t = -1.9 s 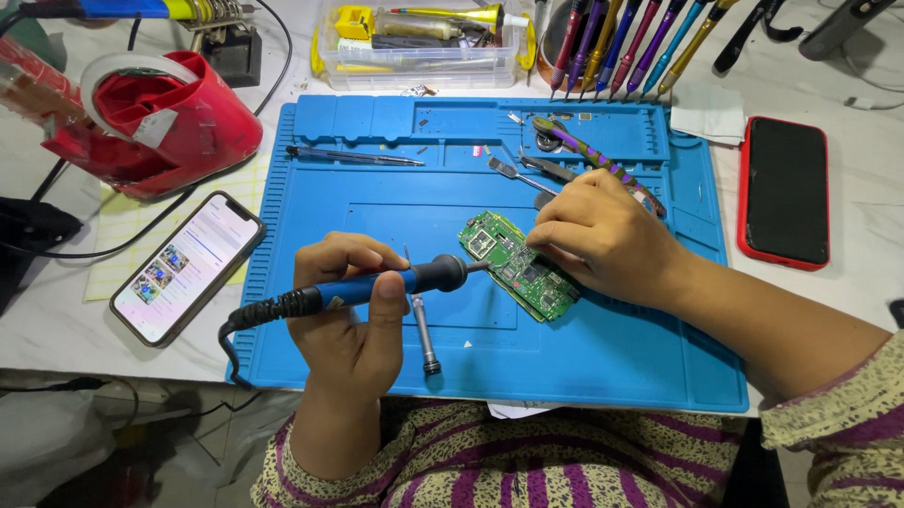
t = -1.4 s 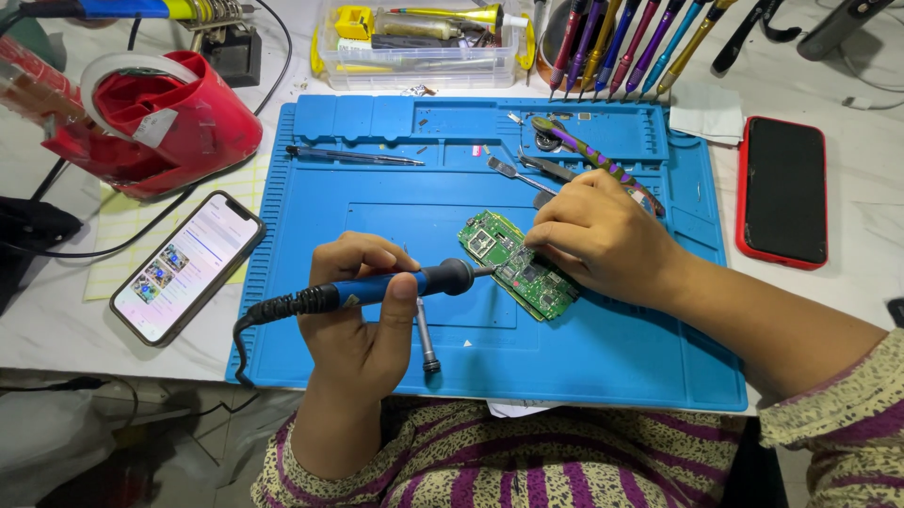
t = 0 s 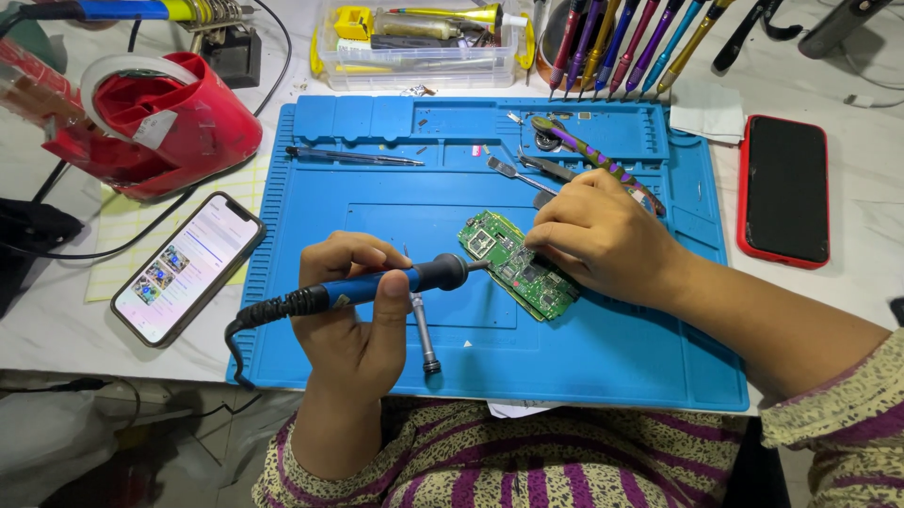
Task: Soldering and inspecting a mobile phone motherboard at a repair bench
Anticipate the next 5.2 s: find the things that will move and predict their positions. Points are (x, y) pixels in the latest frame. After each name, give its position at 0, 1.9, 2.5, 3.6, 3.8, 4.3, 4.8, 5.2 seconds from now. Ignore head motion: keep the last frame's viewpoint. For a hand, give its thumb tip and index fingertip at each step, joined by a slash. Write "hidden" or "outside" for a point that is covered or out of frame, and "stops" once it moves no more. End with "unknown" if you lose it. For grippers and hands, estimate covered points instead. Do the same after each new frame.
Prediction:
blue and black soldering iron: (367, 286) (386, 281) (375, 294) stops

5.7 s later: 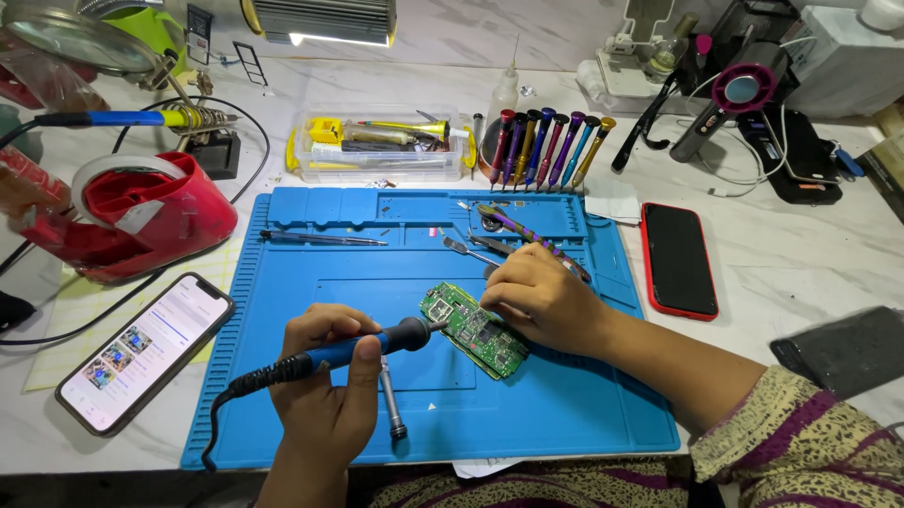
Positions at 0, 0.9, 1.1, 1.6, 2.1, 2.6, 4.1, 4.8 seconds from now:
right hand: (486, 304)/(483, 302) (488, 300)/(485, 299) (491, 301)/(486, 300) (489, 304)/(494, 248) (491, 299)/(487, 296) (494, 299)/(490, 299) (488, 297)/(486, 306) (485, 298)/(480, 311)

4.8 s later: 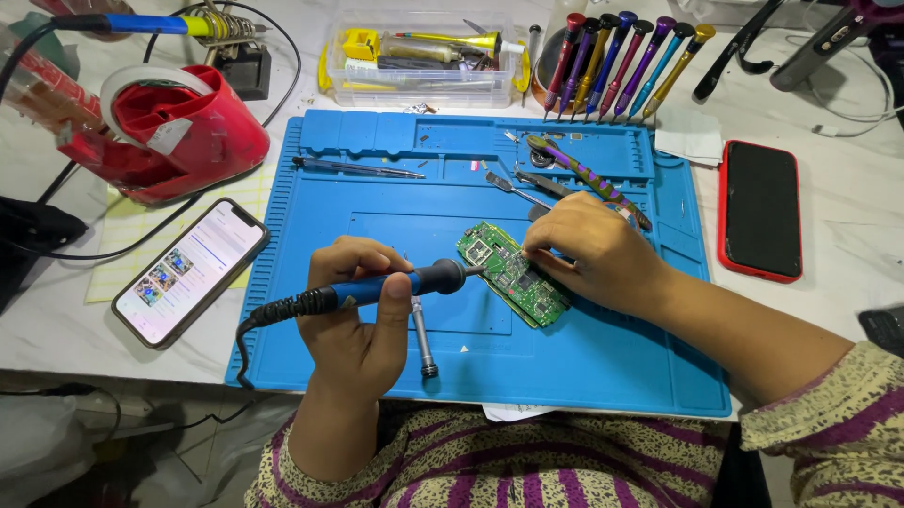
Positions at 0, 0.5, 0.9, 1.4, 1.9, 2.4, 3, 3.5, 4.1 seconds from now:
right hand: (530, 243)/(523, 256) (523, 243)/(522, 255) (525, 242)/(526, 256) (528, 240)/(526, 255) (526, 241)/(523, 250) (529, 238)/(525, 245) (537, 237)/(574, 157) (537, 231)/(602, 131) (534, 244)/(602, 136)

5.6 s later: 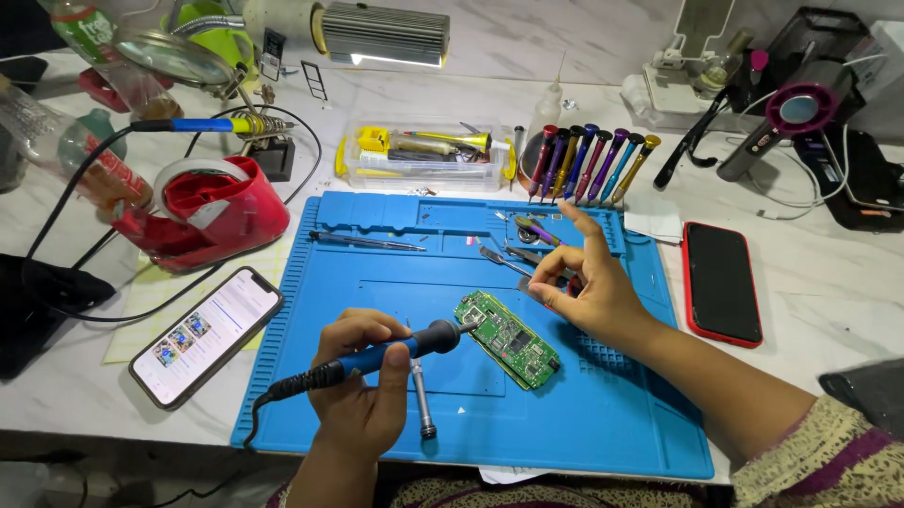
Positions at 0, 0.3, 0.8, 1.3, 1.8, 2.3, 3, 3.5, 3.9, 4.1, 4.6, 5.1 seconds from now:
right hand: (530, 292)/(560, 202) (529, 302)/(541, 227) (535, 302)/(542, 230) (535, 310)/(542, 240) (518, 319)/(518, 283) (517, 319)/(515, 283) (526, 307)/(546, 229) (517, 314)/(513, 284) (513, 314)/(505, 281) (516, 320)/(513, 286) (513, 315)/(515, 283) (511, 313)/(510, 284)

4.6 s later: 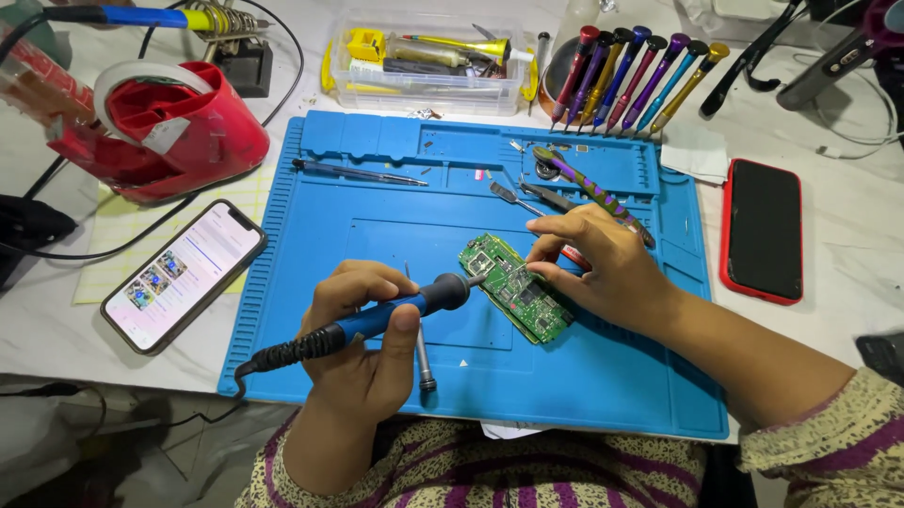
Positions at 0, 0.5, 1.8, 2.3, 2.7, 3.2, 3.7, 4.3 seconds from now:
right hand: (528, 266)/(533, 231) (525, 264)/(527, 232) (525, 266)/(516, 233) (524, 260)/(514, 227) (525, 264)/(516, 231) (525, 266)/(516, 231) (528, 266)/(517, 230) (524, 276)/(525, 235)

